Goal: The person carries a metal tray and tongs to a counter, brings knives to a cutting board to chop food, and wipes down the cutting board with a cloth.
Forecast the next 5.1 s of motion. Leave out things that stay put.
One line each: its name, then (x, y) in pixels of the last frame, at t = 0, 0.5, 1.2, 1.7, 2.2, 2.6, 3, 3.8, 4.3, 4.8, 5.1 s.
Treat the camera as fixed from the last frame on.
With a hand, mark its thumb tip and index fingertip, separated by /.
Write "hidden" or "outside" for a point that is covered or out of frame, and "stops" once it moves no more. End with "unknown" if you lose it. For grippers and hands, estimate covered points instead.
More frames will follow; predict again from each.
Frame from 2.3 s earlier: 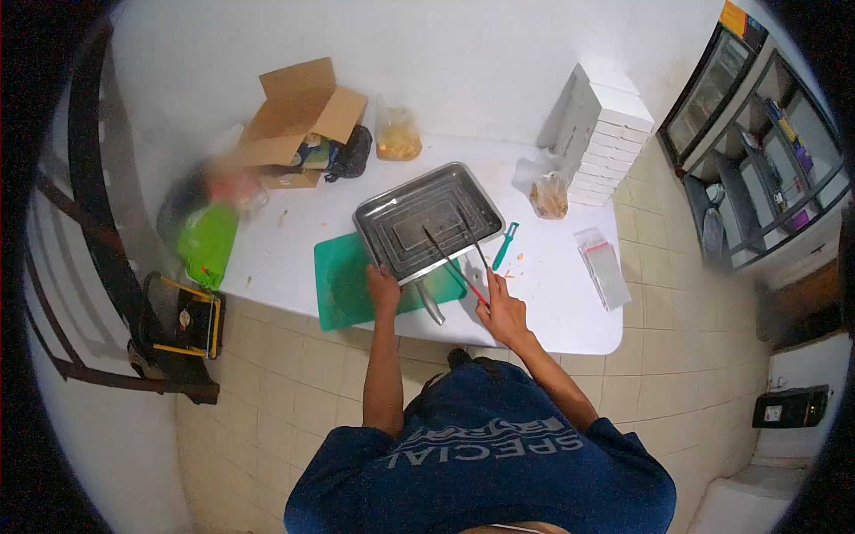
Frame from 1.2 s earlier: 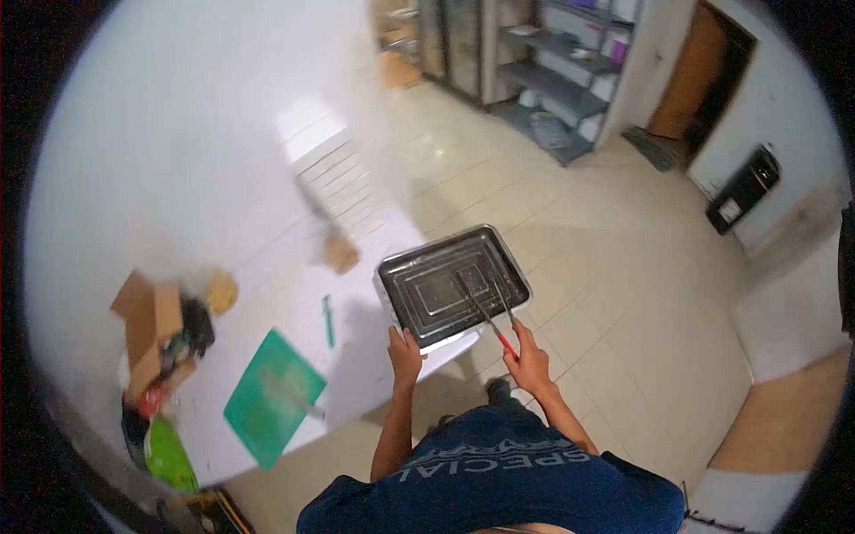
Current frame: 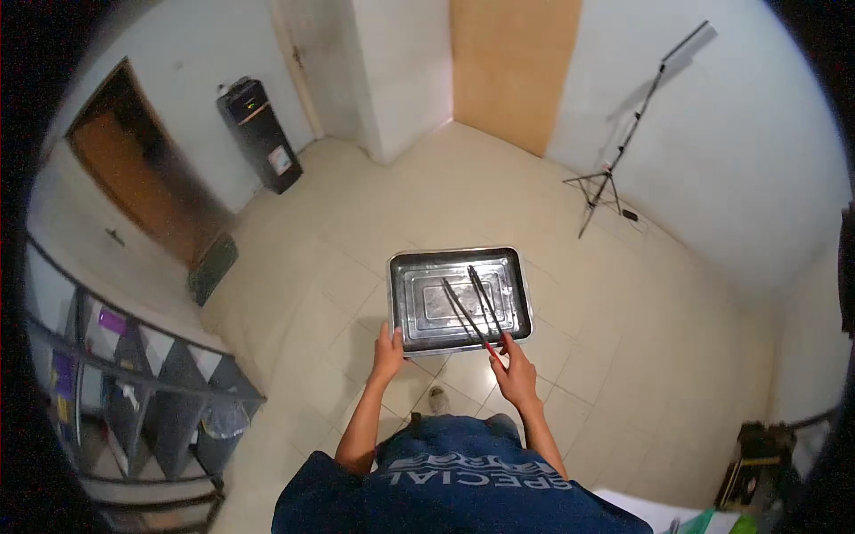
rectangular metal tray: (460, 300) (365, 417) (196, 498) (165, 505) (185, 529) outside outside (440, 456) (517, 352) (296, 430) (229, 470)
red-handled metal tongs: (480, 318) (371, 443) (201, 509) (169, 513) outside outside outside (440, 485) (525, 377) (308, 434) (238, 473)
left hand: (400, 325)/(395, 326) (314, 406)/(313, 404) (181, 482)/(182, 481) (154, 493)/(156, 493) (171, 515)/(172, 513) outside (220, 530)/(222, 526) (384, 436)/(382, 429) (439, 345)/(432, 342) (273, 460)/(267, 452) (227, 501)/(226, 499)
right hand: (493, 358)/(508, 331) (370, 472)/(398, 459) (203, 523)/(212, 521) (174, 527)/(178, 524) outside outside outside (414, 509)/(453, 503) (505, 426)/(546, 403) (335, 466)/(329, 442) (260, 491)/(251, 473)

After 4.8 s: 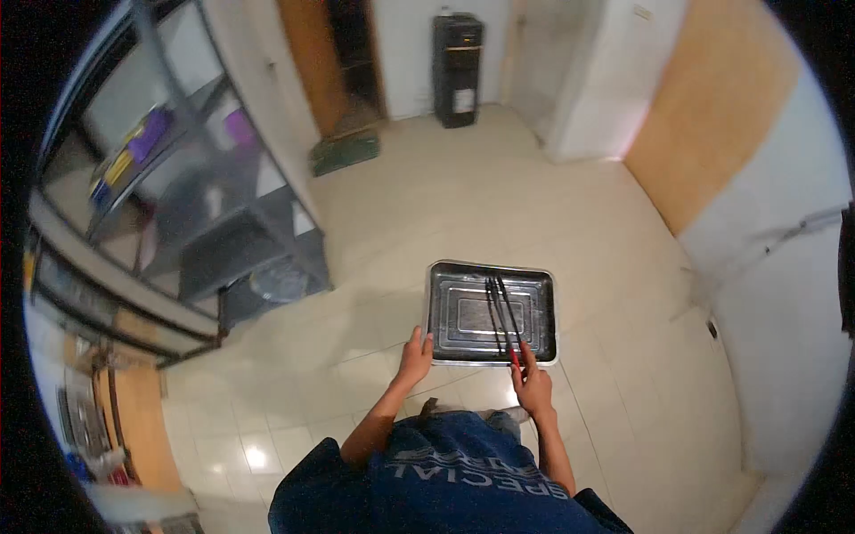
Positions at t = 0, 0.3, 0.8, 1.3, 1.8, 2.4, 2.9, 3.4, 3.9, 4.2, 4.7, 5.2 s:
rectangular metal tray: (492, 314) (384, 319) (301, 291) (257, 276) (225, 292) (194, 330) (155, 366) (128, 364) (119, 382) (112, 381) (96, 363) (94, 343)
red-handled metal tongs: (506, 323) (394, 328) (307, 290) (257, 278) (220, 300) (183, 345) (149, 375) (126, 374) (116, 392) (109, 388) (95, 368) (92, 346)
left hand: (430, 333)/(421, 323) (309, 355)/(303, 351) (221, 311)/(223, 312) (184, 285)/(185, 283) (158, 286)/(162, 283) (137, 318)/(139, 317) (110, 345)/(113, 343) (92, 356)/(94, 356) (89, 375)/(90, 374) (85, 379)/(87, 379) (75, 370)/(77, 371) (75, 352)/(76, 353)
right hand: (513, 365)/(526, 339) (381, 361)/(384, 336) (267, 298)/(267, 278) (204, 272)/(207, 258) (165, 300)/(172, 290) (130, 351)/(134, 346) (108, 375)/(111, 373) (95, 378)/(96, 372) (90, 394)/(90, 390) (86, 391)/(86, 386) (75, 371)/(75, 366) (74, 348)/(74, 344)

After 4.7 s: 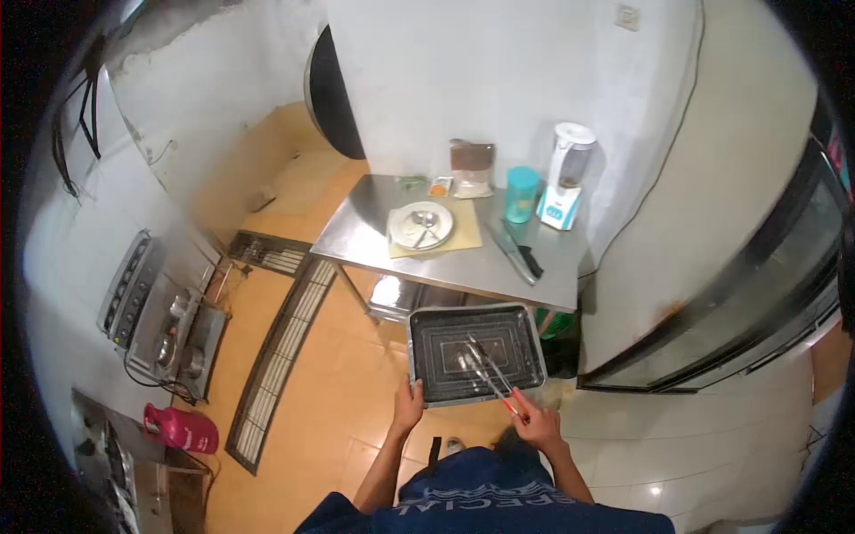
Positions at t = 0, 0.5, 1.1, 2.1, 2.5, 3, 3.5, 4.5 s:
rectangular metal tray: (476, 354) (420, 273) (348, 217) (364, 200) (364, 200) (364, 200) (364, 200) hidden
red-handled metal tongs: (493, 379) (437, 286) (380, 219) (370, 210) (370, 210) (370, 210) (370, 210) hidden
black-handled knife: (522, 251) (522, 251) (522, 251) (522, 251) (522, 251) (523, 234) (529, 236) (720, 418)
left hand: (419, 377)/(415, 375) (360, 265)/(362, 271) (320, 205)/(321, 209) (333, 196)/(335, 202) (369, 206)/(369, 213) (493, 231)/(492, 236) (557, 229)/(557, 236) (757, 414)/(753, 412)
right hand: (513, 412)/(517, 386) (431, 267)/(433, 247) (365, 187)/(373, 175) (343, 191)/(356, 182) (400, 196)/(408, 192) (536, 212)/(541, 205) (558, 204)/(563, 208) (770, 402)/(764, 403)

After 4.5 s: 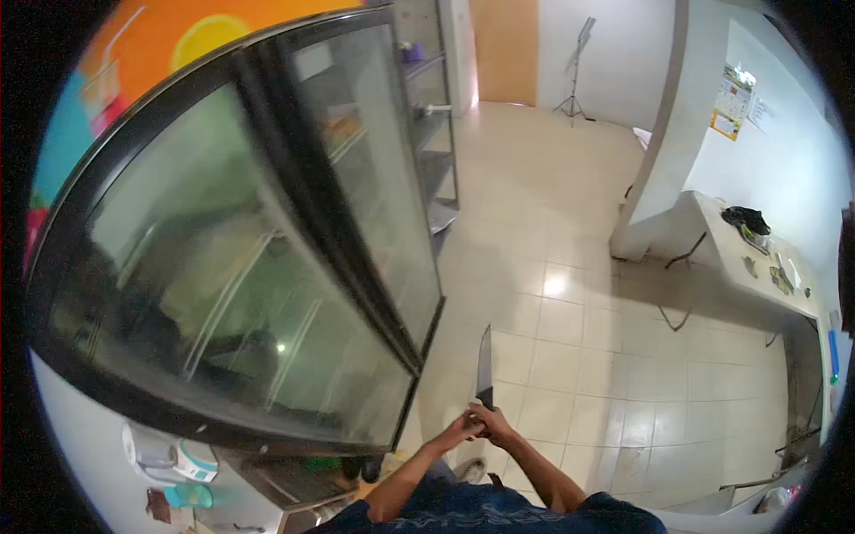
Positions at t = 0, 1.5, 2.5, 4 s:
black-handled knife: (485, 376) (568, 160) (595, 113) (686, 127)
left hand: (482, 423)/(480, 408) (588, 111)/(582, 112) (598, 77)/(598, 78) (680, 93)/(681, 95)
right hand: (473, 400)/(469, 410) (579, 114)/(577, 117) (594, 84)/(593, 85) (681, 93)/(682, 94)

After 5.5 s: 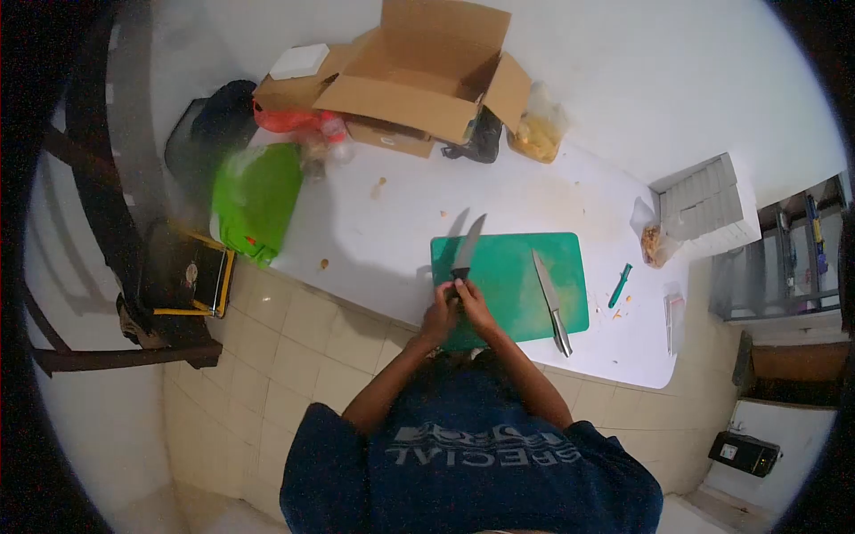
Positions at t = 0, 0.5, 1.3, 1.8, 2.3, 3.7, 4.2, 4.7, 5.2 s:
black-handled knife: (465, 259) (548, 272) (539, 278) (550, 271) (540, 264) (527, 282) (538, 313) (532, 266) (525, 258)
small piece of food: (442, 212) (456, 196) (512, 231) (531, 253) (530, 254) (521, 261) (517, 275) (521, 274) (519, 268)
left hand: (456, 295)/(450, 278) (455, 203)/(457, 197) (506, 232)/(509, 227) (525, 254)/(526, 248) (527, 252)/(525, 251) (516, 258)/(517, 259) (513, 270)/(514, 269) stops
right hand: (462, 279)/(457, 278) (539, 287)/(537, 290) (535, 298)/(540, 287) (550, 294)/(560, 270) (542, 288)/(549, 262) (527, 302)/(535, 277) (541, 336)/(546, 309) (529, 290)/(540, 265) (524, 282)/(533, 259)

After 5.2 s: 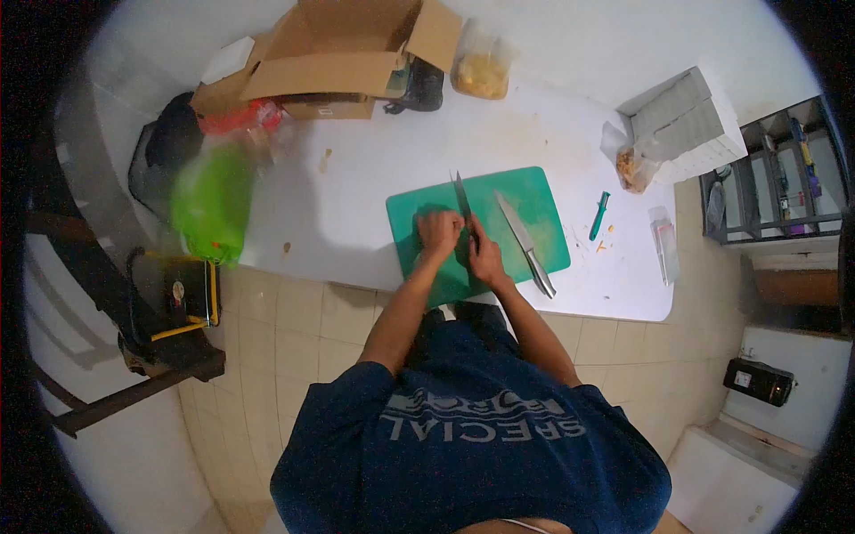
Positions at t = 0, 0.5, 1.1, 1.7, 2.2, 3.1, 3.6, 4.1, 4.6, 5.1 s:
black-handled knife: (465, 210) (458, 203) (468, 263) (480, 252) (467, 234) (461, 238) (460, 234) (450, 217) stops
small piece of food: (462, 222) (457, 215) (456, 227) (455, 224) (457, 227) (441, 229) stops
left hand: (455, 223)/(459, 222) (453, 213)/(454, 213) (449, 224)/(456, 223) (449, 221)/(451, 220) (453, 225)/(451, 223) (436, 227)/(437, 219) (444, 228)/(443, 226) stops
right hand: (470, 236)/(475, 209) (462, 231)/(468, 203) (475, 287)/(479, 258) (485, 280)/(489, 251) (471, 262)/(477, 235) (468, 263)/(472, 235) (465, 262)/(469, 234) (461, 248)/(461, 219) stops

